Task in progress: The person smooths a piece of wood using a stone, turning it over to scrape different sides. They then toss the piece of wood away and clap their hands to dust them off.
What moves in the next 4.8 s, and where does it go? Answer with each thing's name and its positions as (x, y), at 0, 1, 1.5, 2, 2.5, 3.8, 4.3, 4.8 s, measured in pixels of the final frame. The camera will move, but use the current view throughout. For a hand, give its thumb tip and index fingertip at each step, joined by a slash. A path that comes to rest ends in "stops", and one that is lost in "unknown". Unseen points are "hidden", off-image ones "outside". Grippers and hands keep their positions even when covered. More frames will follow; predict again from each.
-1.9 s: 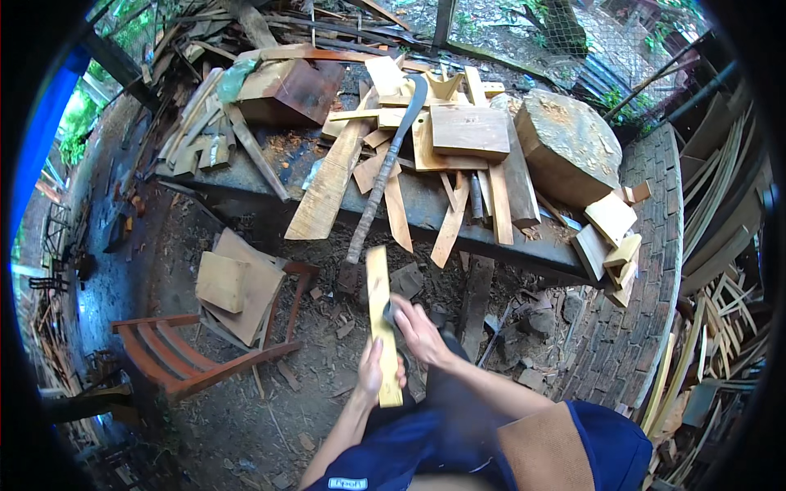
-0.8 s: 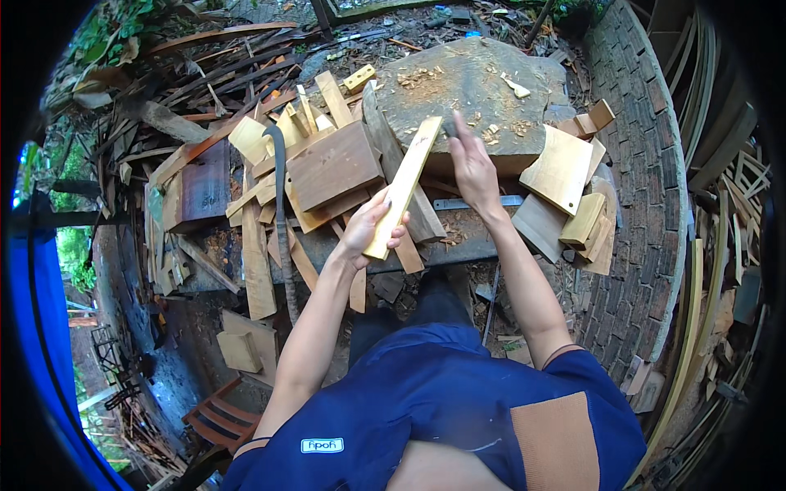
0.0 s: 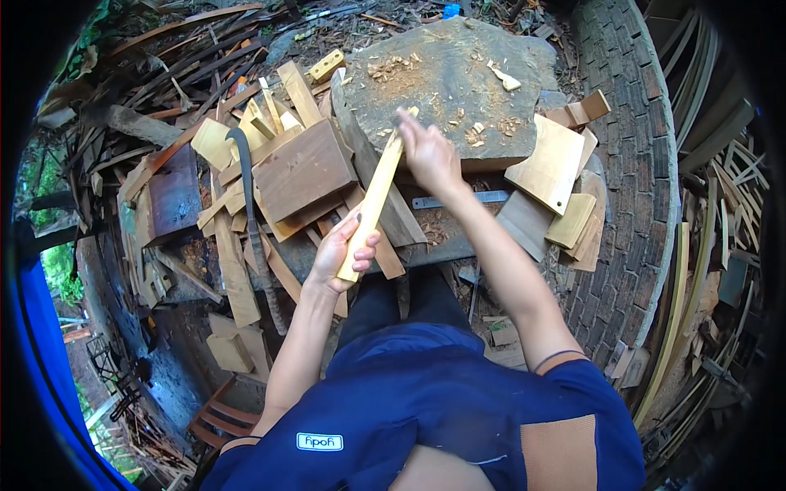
narrow pale yellow wooden slat: (378, 191) (387, 200) (377, 193) (361, 186) (363, 190) (384, 201) stops
small dark gray smoothing stone: (400, 122) (401, 115) (377, 151) (364, 171) (356, 162) (393, 181) (383, 190) (387, 161)
left hand: (355, 214)/(372, 199) (367, 218)/(383, 199) (361, 218)/(377, 206) (343, 220)/(371, 199) (346, 212)/(357, 212) (368, 218)/(377, 197) stops
right hand: (404, 133)/(403, 118) (399, 127)/(400, 109) (387, 152)/(387, 134) (370, 173)/(366, 153) (367, 167)/(364, 151) (396, 182)/(400, 160) (388, 193)/(389, 170) (392, 167)/(393, 144)

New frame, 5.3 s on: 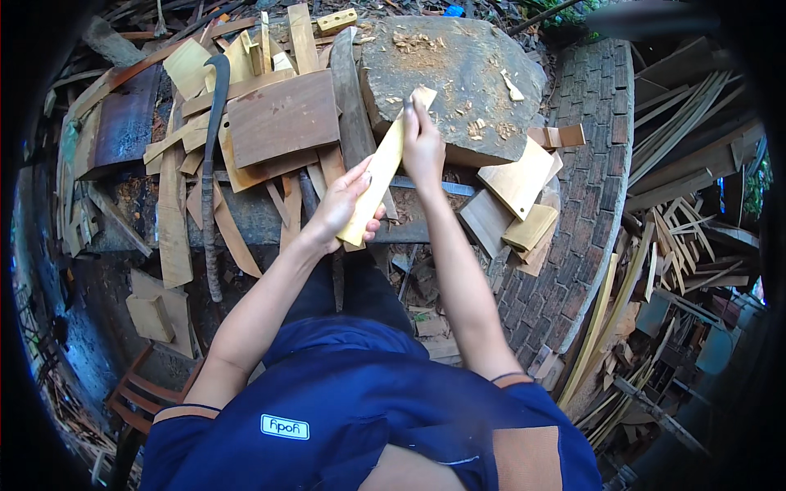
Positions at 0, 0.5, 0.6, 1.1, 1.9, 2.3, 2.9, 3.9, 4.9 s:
narrow pale yellow wooden slat: (387, 163) (384, 163) (378, 164) (367, 164) (377, 151) (366, 161) (377, 156) (389, 148) (375, 143)
small dark gray smoothing stone: (410, 108) (406, 97) (401, 115) (375, 132) (409, 71) (360, 133) (354, 166) (365, 154) (362, 128)
left hand: (361, 176)/(373, 158) (360, 180)/(371, 164) (352, 179)/(366, 165) (350, 180)/(365, 166) (350, 175)/(370, 166) (349, 174)/(371, 171) (356, 171)/(370, 162) (367, 163)/(384, 157) (352, 156)/(373, 167)
right hand: (404, 118)/(407, 104) (405, 110)/(408, 97) (393, 129)/(398, 111) (380, 142)/(385, 123) (409, 77)/(415, 64) (364, 147)/(370, 120) (355, 180)/(360, 149) (363, 179)/(370, 146) (358, 152)/(363, 122)

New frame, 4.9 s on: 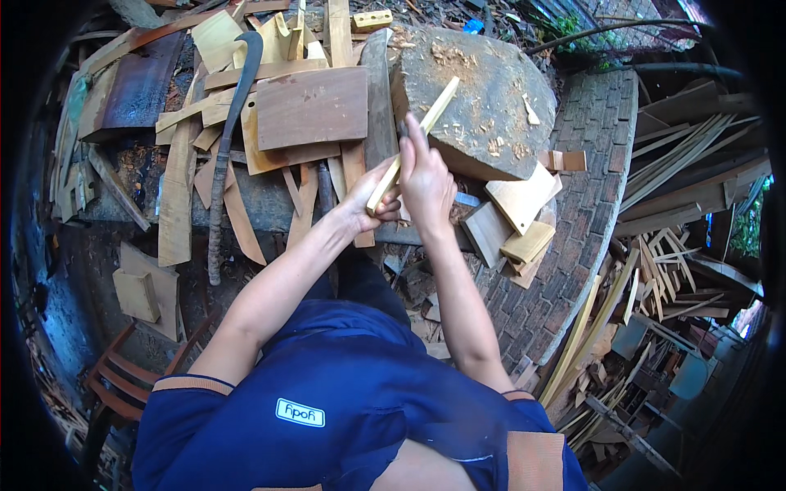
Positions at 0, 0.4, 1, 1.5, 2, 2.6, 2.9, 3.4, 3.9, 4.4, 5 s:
narrow pale yellow wooden slat: (411, 146) (413, 146) (410, 145) (404, 138) (414, 140) (422, 143) (429, 147) (422, 145) (419, 146) (425, 143) (412, 149)
small dark gray smoothing stone: (407, 130) (427, 112) (429, 96) (396, 120) (414, 113) (443, 95) (456, 91) (453, 93) (447, 93) (462, 87) (419, 117)
left hand: (388, 154)/(407, 168) (394, 169)/(399, 174) (391, 160)/(403, 174) (389, 185)/(390, 155) (395, 190)/(395, 154) (400, 192)/(399, 155) (403, 198)/(400, 163) (401, 198)/(400, 159) (395, 205)/(395, 163) (390, 203)/(396, 157) (388, 201)/(388, 158)
right hand: (399, 152)/(407, 125) (420, 125)/(427, 104) (426, 105)/(433, 90) (404, 131)/(407, 109) (422, 124)/(426, 107) (440, 106)/(444, 92) (448, 99)/(452, 87) (449, 100)/(455, 87) (450, 98)/(455, 88) (459, 91)/(468, 81) (416, 125)/(428, 106)

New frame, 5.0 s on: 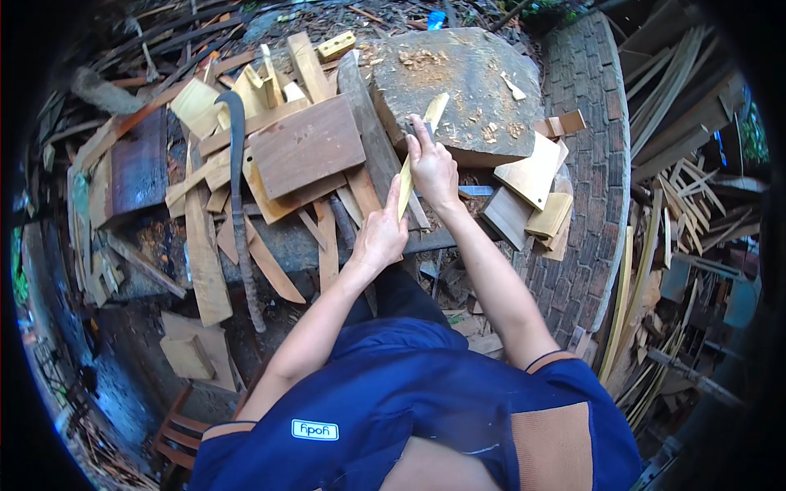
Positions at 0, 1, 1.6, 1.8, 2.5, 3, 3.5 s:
narrow pale yellow wooden slat: (414, 160) (407, 154) (405, 164) (400, 168) (407, 155) (415, 149) (416, 150)
small dark gray smoothing stone: (411, 126) (421, 104) (417, 106) (399, 143) (422, 96) (423, 82) (428, 85)
left hand: (405, 215)/(394, 174) (402, 208)/(394, 181) (389, 185)/(393, 176) (386, 185)/(392, 177) (402, 213)/(393, 178) (409, 212)/(399, 179) (412, 210)/(398, 177)
right hand: (411, 136)/(417, 114) (416, 116)/(421, 100) (414, 112)/(428, 93) (396, 151)/(412, 120) (413, 101)/(432, 80) (414, 90)/(440, 70) (415, 94)/(442, 77)

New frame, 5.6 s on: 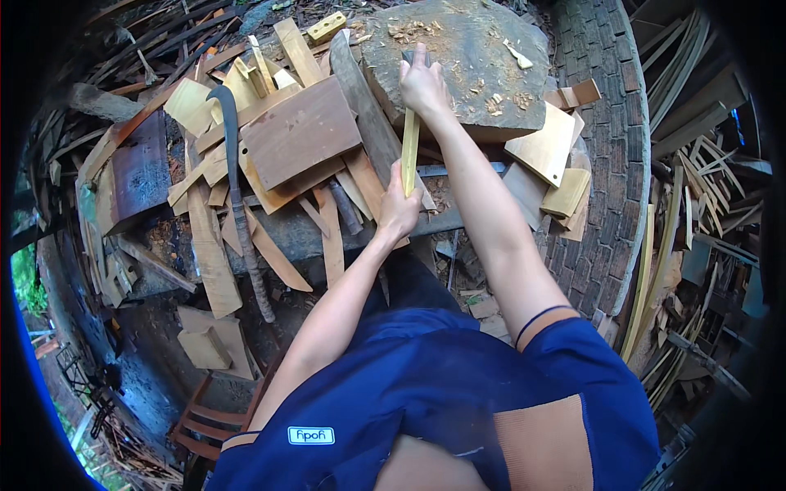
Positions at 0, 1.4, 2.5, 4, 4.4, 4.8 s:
narrow pale yellow wooden slat: (411, 129) (414, 119) (430, 121) (424, 125) (430, 112) (431, 122)
small dark gray smoothing stone: (411, 58) (416, 89) (426, 68) (432, 92) (434, 41) (432, 72)
left hand: (418, 190)/(403, 157) (424, 177)/(409, 150) (444, 177)/(426, 153) (438, 182)/(416, 165) (439, 188)/(415, 164) (444, 181)/(423, 163)
right hand: (405, 58)/(425, 45) (404, 101)/(441, 74) (415, 77)/(437, 78) (421, 95)/(443, 106) (425, 47)/(439, 56) (423, 79)/(445, 90)

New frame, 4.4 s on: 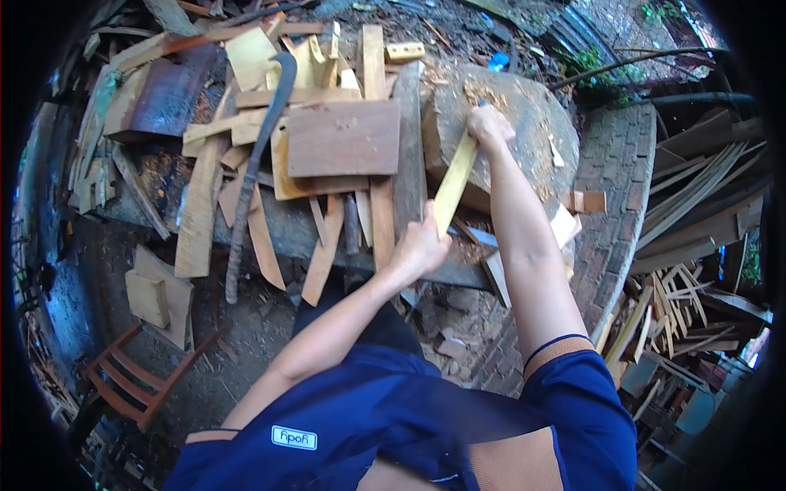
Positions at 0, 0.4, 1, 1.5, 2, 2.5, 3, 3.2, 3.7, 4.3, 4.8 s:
narrow pale yellow wooden slat: (459, 169) (455, 178) (446, 168) (418, 194) (379, 145) (426, 139) (461, 157) (458, 154) (457, 150) (454, 165) (454, 176)
small dark gray smoothing stone: (483, 106) (472, 134) (472, 112) (497, 143) (484, 211) (460, 250) (489, 165) (464, 162) (462, 157) (460, 118) (458, 108)
left hand: (442, 239)/(426, 210) (447, 234)/(432, 212) (426, 231)/(411, 196) (389, 262)/(404, 234) (350, 189)/(376, 175) (439, 198)/(418, 169) (453, 210)/(444, 191) (458, 219)/(447, 198) (469, 223)/(445, 203) (457, 225)/(446, 206) (457, 226)/(447, 207)
right hand: (474, 109)/(480, 121) (463, 137)/(475, 153) (462, 116)/(470, 126) (510, 122)/(483, 126) (492, 181)/(474, 185) (454, 240)/(456, 219) (480, 171)/(490, 168) (453, 164)/(484, 161) (450, 160)/(470, 163) (450, 122)/(463, 136) (446, 114)/(460, 122)

